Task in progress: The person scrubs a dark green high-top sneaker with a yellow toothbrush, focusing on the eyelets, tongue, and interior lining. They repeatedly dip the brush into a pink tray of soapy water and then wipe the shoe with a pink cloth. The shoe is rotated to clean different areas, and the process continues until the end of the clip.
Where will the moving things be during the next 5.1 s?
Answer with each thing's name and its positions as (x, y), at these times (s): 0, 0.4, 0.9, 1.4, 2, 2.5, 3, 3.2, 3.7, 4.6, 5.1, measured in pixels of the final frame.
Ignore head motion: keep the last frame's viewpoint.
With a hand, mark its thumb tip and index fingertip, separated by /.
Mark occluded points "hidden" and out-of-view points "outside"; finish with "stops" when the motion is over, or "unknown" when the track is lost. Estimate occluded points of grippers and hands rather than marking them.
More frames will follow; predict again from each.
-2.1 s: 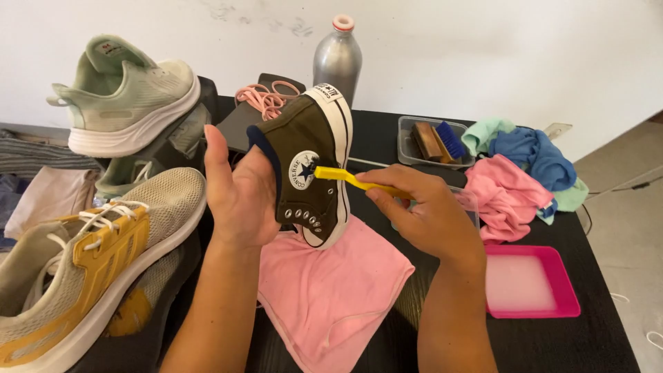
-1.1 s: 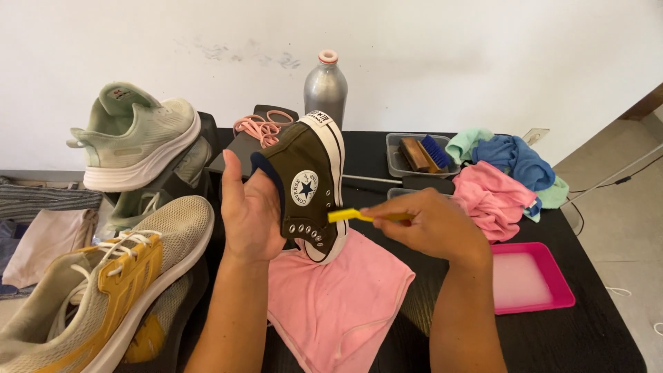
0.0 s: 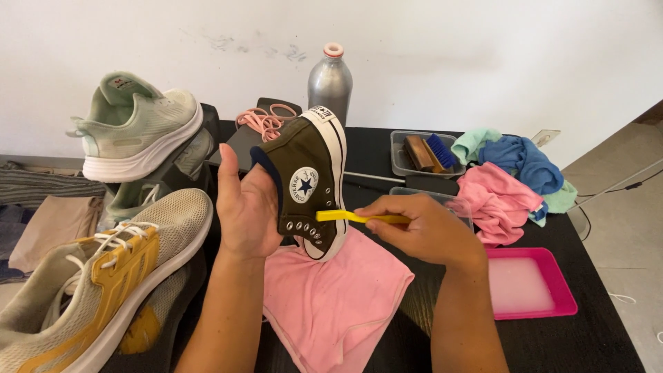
dark green high-top sneaker: (305, 181) (304, 181) (304, 182) (311, 185) (317, 183) (320, 199) (332, 213) (343, 211) (353, 188) (331, 164) (324, 161)
yellow toothbrush: (363, 218) (361, 219) (367, 217) (371, 172) (363, 176) (355, 208) (370, 225) (395, 191) (402, 176) (370, 186) (367, 184)
left hand: (221, 146)/(301, 131) (222, 147)/(302, 130) (223, 146)/(303, 128) (238, 151)/(312, 129) (252, 158)/(314, 132) (253, 198)/(315, 156) (260, 218)/(335, 168) (284, 193)/(368, 161) (288, 148)/(365, 144) (270, 152)/(333, 123) (268, 144)/(327, 116)
right hand: (370, 224)/(356, 222) (371, 227)/(356, 227) (378, 226)/(364, 220) (378, 186)/(370, 170) (371, 189)/(362, 170) (363, 222)/(357, 198) (383, 238)/(371, 218) (406, 207)/(399, 181) (415, 186)/(407, 171) (378, 198)/(371, 185) (371, 196)/(369, 183)

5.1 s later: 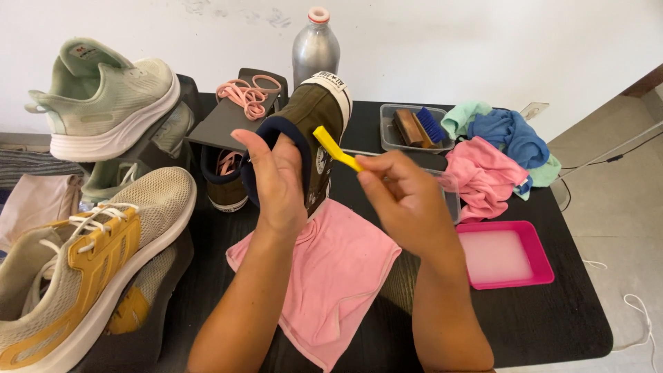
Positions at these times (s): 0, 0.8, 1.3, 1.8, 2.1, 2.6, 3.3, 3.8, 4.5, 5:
dark green high-top sneaker: (309, 140) (305, 132) (279, 125) (260, 128) (262, 128) (271, 139) (286, 162) (298, 199) (325, 238) (327, 235)
yellow toothbrush: (354, 164) (355, 168) (334, 174) (328, 185) (327, 185) (324, 197) (327, 218) (364, 249) (401, 265) (408, 252)
left hand: (247, 123)/(311, 92) (232, 116)/(317, 92) (190, 108)/(278, 79) (161, 108)/(257, 85) (157, 106)/(264, 81) (171, 110)/(280, 93) (161, 121)/(296, 102) (187, 130)/(297, 103) (295, 129)/(301, 133) (371, 168)/(332, 201)
right hand: (359, 176)/(356, 162) (366, 180)/(354, 165) (347, 184)/(335, 168) (340, 190)/(329, 183) (336, 191)/(326, 190) (336, 201)/(323, 200) (335, 227)/(321, 219) (373, 254)/(362, 252) (415, 275)/(399, 257) (415, 260)/(408, 252)

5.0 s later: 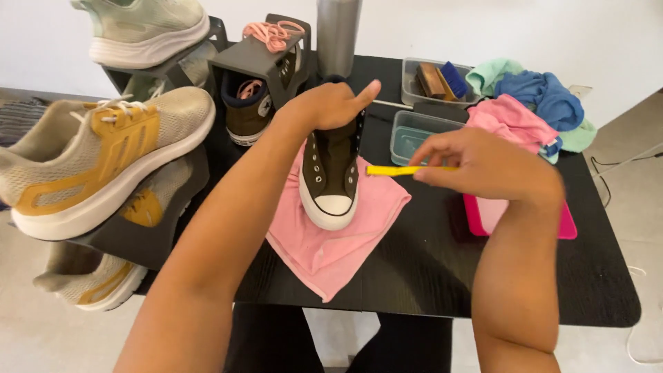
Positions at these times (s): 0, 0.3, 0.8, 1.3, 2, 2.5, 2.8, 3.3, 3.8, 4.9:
dark green high-top sneaker: (333, 157) (327, 153) (310, 150) (311, 149) (312, 149) (313, 148) (319, 148) (317, 147) (320, 147) (327, 154)
yellow toothbrush: (412, 170) (375, 181) (355, 156) (355, 148) (356, 147) (359, 152) (364, 116) (366, 134) (372, 168) (378, 140)
left hand: (382, 82)/(341, 127) (330, 75)/(337, 119) (254, 94)/(303, 114) (255, 91)/(300, 110) (254, 89)/(303, 110) (288, 89)/(306, 109) (295, 95)/(313, 107) (291, 99)/(315, 106) (294, 100)/(312, 98) (303, 107)/(306, 106)
right hand: (418, 175)/(412, 172) (384, 184)/(375, 180) (361, 157)/(354, 153) (355, 148)/(357, 140) (357, 149)/(359, 141) (370, 156)/(360, 147) (377, 135)/(372, 113) (379, 146)/(374, 132) (383, 173)/(375, 165) (380, 149)/(381, 141)

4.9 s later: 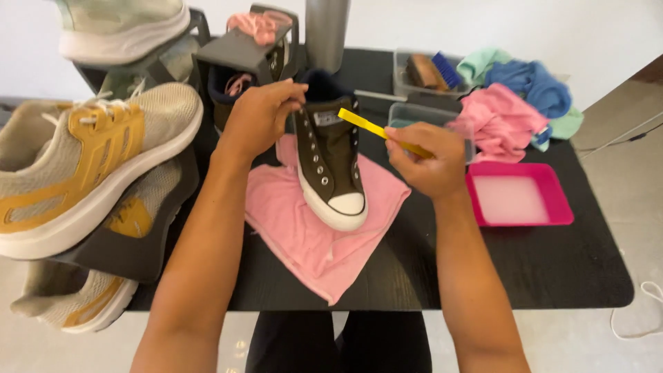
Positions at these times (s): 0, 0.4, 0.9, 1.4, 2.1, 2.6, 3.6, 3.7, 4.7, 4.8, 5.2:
dark green high-top sneaker: (328, 150) (333, 169) (313, 188) (302, 186) (329, 177) (333, 177) (319, 171) stops
yellow toothbrush: (383, 133) (417, 112) (421, 110) (375, 140) (374, 130) (353, 152) (364, 136) (367, 129) (339, 157) (348, 149) (359, 134)
left hand: (300, 101)/(304, 100) (321, 119)/(316, 119) (306, 129)/(301, 131) (294, 138)/(290, 150) (295, 101)/(344, 148) (290, 109)/(344, 141) (269, 122)/(339, 171) (269, 124)/(338, 171) (253, 123)/(341, 164) stops
right hand: (385, 142)/(386, 134) (418, 123)/(425, 116) (424, 124)/(433, 110) (386, 147)/(379, 135) (384, 140)/(377, 131) (364, 159)/(356, 148) (375, 144)/(368, 134) (378, 140)/(371, 131) (353, 167)/(346, 157) (358, 157)/(353, 147) (365, 145)/(361, 135)

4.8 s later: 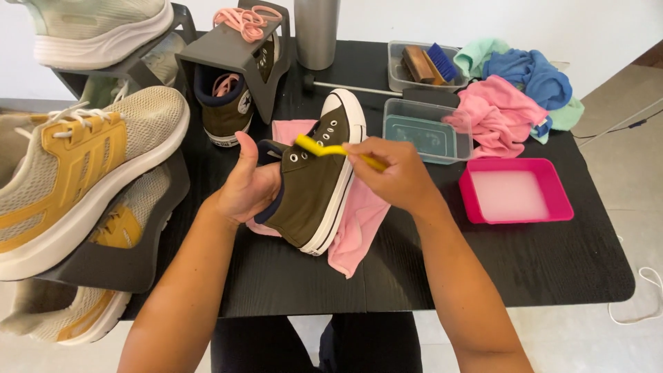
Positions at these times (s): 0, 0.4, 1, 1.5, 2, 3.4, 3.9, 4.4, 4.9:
dark green high-top sneaker: (313, 178) (313, 176) (310, 175) (314, 181) (344, 186) (311, 209) (301, 201) (306, 197) (309, 193)
yellow toothbrush: (340, 150) (352, 134) (520, 181) (514, 213) (511, 224) (499, 220) (457, 155) (352, 123) (328, 118)
left hand: (235, 130)/(334, 167) (237, 130)/(331, 164) (232, 134)/(321, 178) (276, 166)/(297, 184) (310, 171)/(326, 154) (328, 184)/(310, 159) (301, 144)/(296, 159) (304, 138)/(300, 153) (307, 138)/(302, 151)
right hand: (351, 158)/(345, 149) (358, 146)/(354, 135) (522, 204)/(524, 183) (521, 229)/(516, 211) (509, 245)/(518, 224) (504, 247)/(507, 226) (472, 189)/(472, 166) (354, 119)/(362, 55) (318, 105)/(340, 71)

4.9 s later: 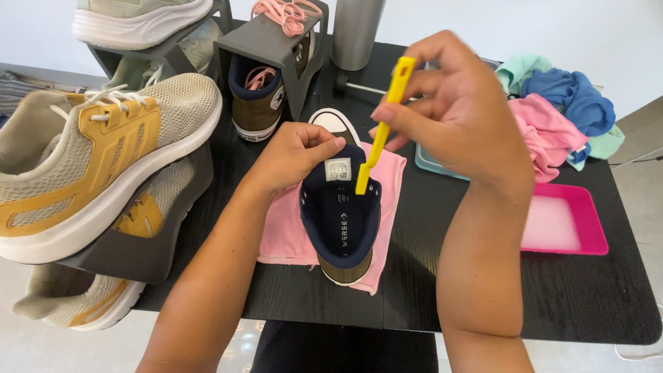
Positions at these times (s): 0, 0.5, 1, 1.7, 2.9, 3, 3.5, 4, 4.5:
yellow toothbrush: (384, 126) (372, 146) (371, 127) (382, 116) (391, 116) (386, 121) (380, 116) (403, 147) (402, 148)
left hand: (344, 141)/(337, 154) (342, 140)/(339, 152) (344, 141)/(337, 155) (345, 141)/(340, 154) (334, 155)/(339, 146) (334, 153)/(336, 149) (333, 154)/(302, 160) (330, 166)/(321, 173) (325, 150)/(337, 156)
right hand: (375, 112)/(405, 77) (366, 130)/(362, 106) (366, 104)/(359, 75) (388, 86)/(381, 62) (403, 89)/(405, 69) (394, 92)/(394, 77) (392, 85)/(392, 56) (434, 125)/(438, 114) (436, 132)/(438, 126)

